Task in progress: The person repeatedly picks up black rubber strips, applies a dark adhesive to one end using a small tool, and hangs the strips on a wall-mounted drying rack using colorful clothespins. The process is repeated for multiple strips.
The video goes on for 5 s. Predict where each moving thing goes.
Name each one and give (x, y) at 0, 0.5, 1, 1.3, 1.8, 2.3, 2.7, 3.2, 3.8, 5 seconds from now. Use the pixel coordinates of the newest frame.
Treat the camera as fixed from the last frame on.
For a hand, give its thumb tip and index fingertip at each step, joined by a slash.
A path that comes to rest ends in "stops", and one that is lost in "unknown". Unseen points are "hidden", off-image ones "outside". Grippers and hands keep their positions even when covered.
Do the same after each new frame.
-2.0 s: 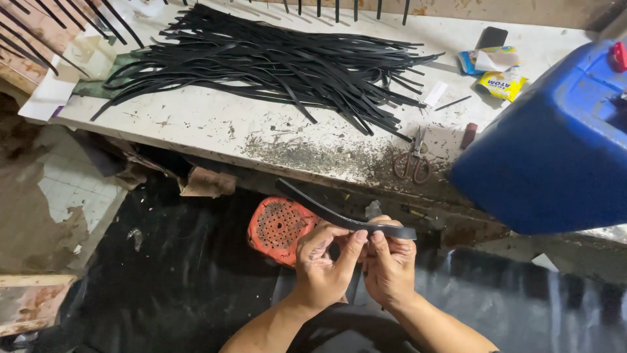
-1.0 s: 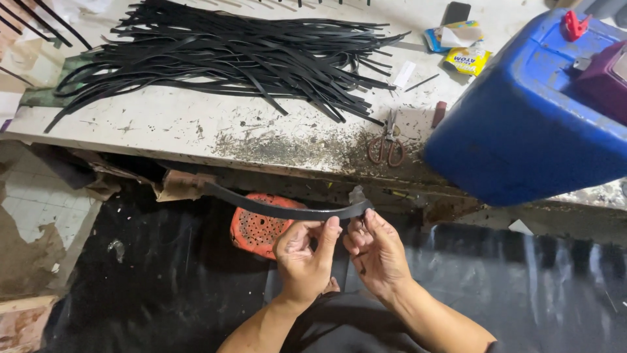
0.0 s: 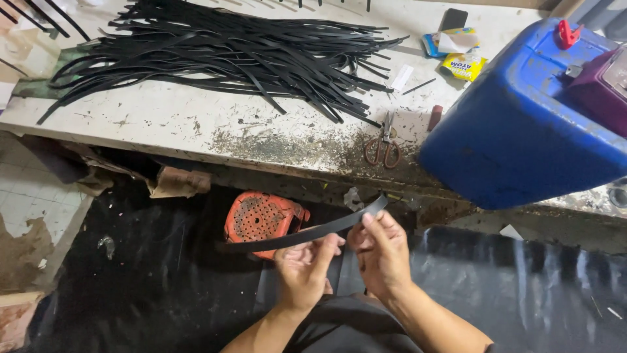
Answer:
black rubber strip: (309, 234) (308, 238) (309, 238) (299, 241) (293, 245) (293, 242) (289, 243) (302, 230) (272, 229) (148, 96)
left hand: (332, 236)/(339, 242) (327, 239)/(337, 249) (315, 244)/(324, 250) (306, 246)/(317, 249) (304, 247)/(313, 255) (292, 251)/(305, 256) (291, 252)/(305, 258) (263, 263)/(276, 272) (237, 262)/(248, 272) (156, 105)/(166, 126)
right hand: (366, 216)/(370, 229) (371, 213)/(375, 225) (366, 213)/(371, 225) (365, 211)/(369, 219) (348, 220)/(350, 227) (348, 210)/(354, 224) (343, 212)/(345, 223) (397, 167)/(397, 178) (363, 167)/(367, 176) (238, 55)/(252, 33)

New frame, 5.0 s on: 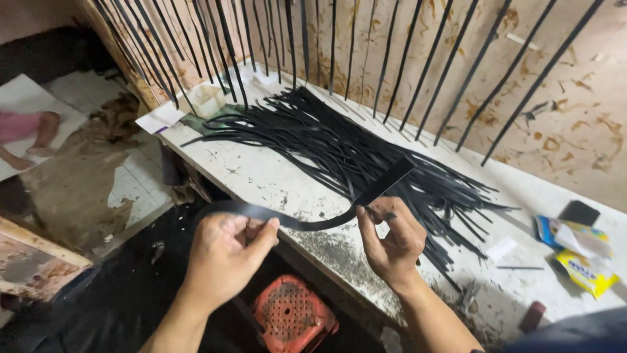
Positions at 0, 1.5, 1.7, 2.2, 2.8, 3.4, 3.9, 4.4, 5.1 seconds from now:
black rubber strip: (274, 218) outside outside outside outside outside outside outside outside
left hand: (276, 226)/(274, 243) outside outside outside outside outside outside outside outside
right hand: (360, 209)/(385, 209) outside outside outside outside outside outside outside outside

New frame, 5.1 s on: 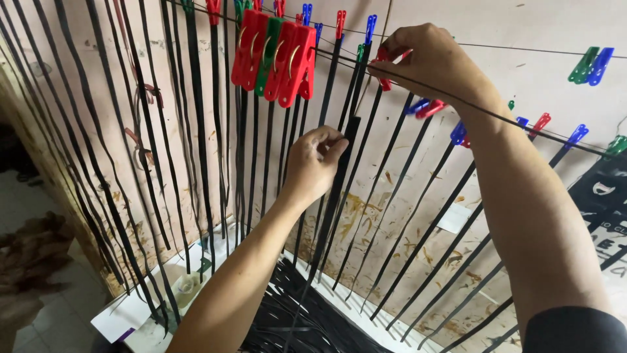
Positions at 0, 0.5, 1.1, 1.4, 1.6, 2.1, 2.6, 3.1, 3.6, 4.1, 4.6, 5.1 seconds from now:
black rubber strip: (320, 245) (331, 238) (342, 234) (341, 234) (336, 234) (305, 212) (277, 204) (270, 211) (268, 216) (266, 229) stops
small red clothespin: (383, 75) (381, 74) (380, 75) (380, 75) (381, 75) (339, 64) (310, 51) (287, 41) (285, 41) hidden hidden hidden
large green clothespin: (267, 57) (267, 57) (267, 57) (267, 57) (267, 57) (267, 57) (267, 57) (267, 57) (267, 57) (267, 57) (278, 63) (383, 111)
large red clothespin: (298, 66) (298, 66) (298, 66) (298, 66) (298, 66) (298, 66) (298, 66) (298, 66) (298, 66) (298, 66) (305, 70) (449, 130)
large red clothespin: (280, 62) (280, 62) (280, 62) (280, 62) (280, 62) (280, 62) (280, 62) (280, 62) (280, 62) (280, 62) (289, 67) (414, 121)
left hand: (343, 143)/(342, 144) (366, 124)/(361, 133) (369, 120)/(366, 127) (370, 118)/(367, 124) (367, 117)/(366, 121) (313, 148)/(322, 139) (281, 156)/(288, 144) (272, 165)/(277, 155) (273, 170)/(278, 155) (299, 191)/(296, 157) (336, 241)/(328, 203) (352, 268)/(349, 225)
right hand: (371, 69)/(384, 59) (379, 60)/(384, 54) (375, 61)/(384, 59) (374, 65)/(385, 60) (376, 62)/(383, 55) (332, 47)/(347, 48) (321, 34)/(330, 43) (313, 66)/(323, 77) (306, 63)/(318, 78) (318, 92)/(330, 112) (275, 73)/(297, 57) (407, 114)/(413, 97)

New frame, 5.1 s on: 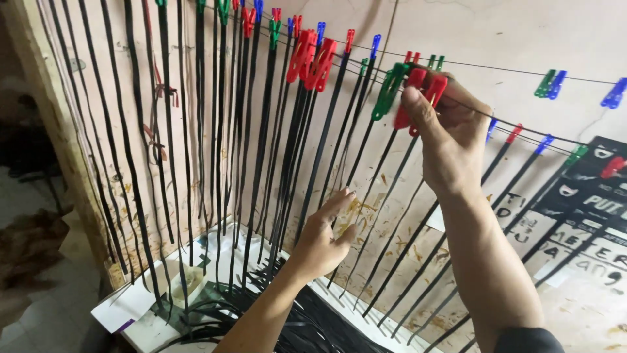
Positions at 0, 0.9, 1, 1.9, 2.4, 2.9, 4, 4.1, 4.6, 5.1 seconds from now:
large green clothespin: (389, 92) (389, 86) (389, 86) (403, 81) (429, 101) (422, 99) hidden hidden hidden hidden
large red clothespin: (431, 101) (546, 146) (546, 146) (546, 146) (546, 146) (546, 146) hidden hidden hidden hidden
large red clothespin: (409, 96) (511, 134) (503, 134) (503, 134) (503, 134) (503, 134) hidden hidden hidden hidden
left hand: (357, 226)/(356, 192) (367, 245)/(368, 206) (367, 246)/(368, 205) (368, 271)/(371, 232) (378, 284)/(386, 247) (416, 313)/(416, 269) outside/(445, 328) (435, 345)/(435, 324) outside/(369, 345) outside
right hand: (405, 92)/(409, 84) (461, 136)/(479, 112) (402, 145)/(418, 109) (389, 98)/(398, 72) (418, 140)/(428, 113) (454, 263)/(422, 222) outside outside outside outside

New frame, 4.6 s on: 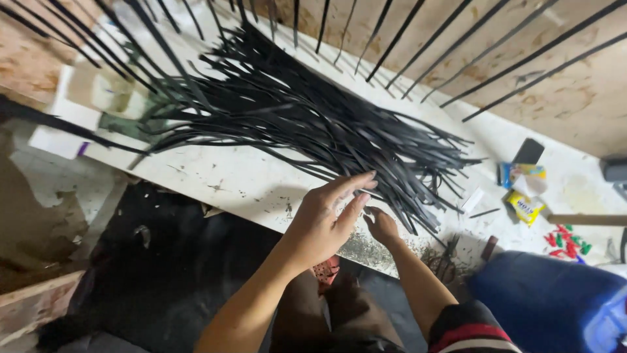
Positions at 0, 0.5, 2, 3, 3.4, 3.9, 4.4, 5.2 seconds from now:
black rubber strip: (333, 147) (333, 147) (337, 157) (405, 266) (417, 293) (451, 317) (495, 306) (530, 312)
left hand: (369, 198)/(379, 176) (394, 245)/(397, 236) (393, 276)/(392, 262) (466, 303)/(471, 301) (486, 303)/(484, 301) (500, 313)/(498, 310) (492, 302)/(494, 299) (526, 309)/(528, 310)
right hand: (364, 214)/(368, 208) (363, 234)/(360, 225) (362, 209)/(363, 203) (454, 298)/(468, 290) (471, 307)/(470, 311) (478, 305)/(476, 309) (502, 326)/(504, 322) outside

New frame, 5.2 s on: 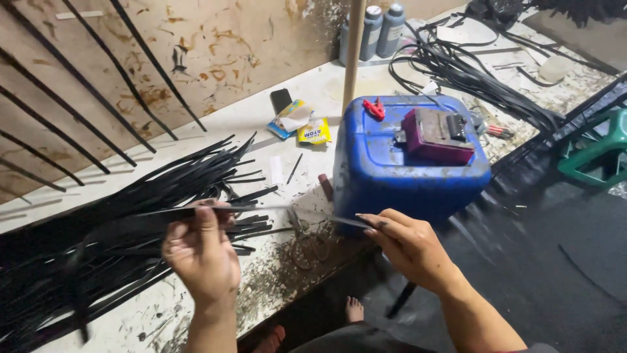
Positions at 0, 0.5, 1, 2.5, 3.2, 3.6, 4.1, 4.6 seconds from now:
black rubber strip: (294, 209) (324, 177) (358, 157) (487, 87) (495, 85) (498, 84) (501, 82) (494, 81)
thin black applicator stick: (431, 100) (431, 100) (431, 100) (480, 105) (478, 123) (486, 118) (483, 128) (504, 121)
left hand: (243, 217)/(246, 214) (189, 161)/(197, 164) (250, 159)/(256, 178) (468, 88)/(466, 91) (479, 86)/(474, 91) (481, 84)/(477, 90) (483, 83)/(478, 89) (475, 83)/(470, 89)
right hand: (365, 234)/(356, 220) (445, 207)/(436, 194) (456, 174)/(465, 175) (497, 125)/(497, 119) (499, 138)/(485, 127) (507, 135)/(504, 129) (501, 147)/(505, 139) (506, 136)/(505, 129)

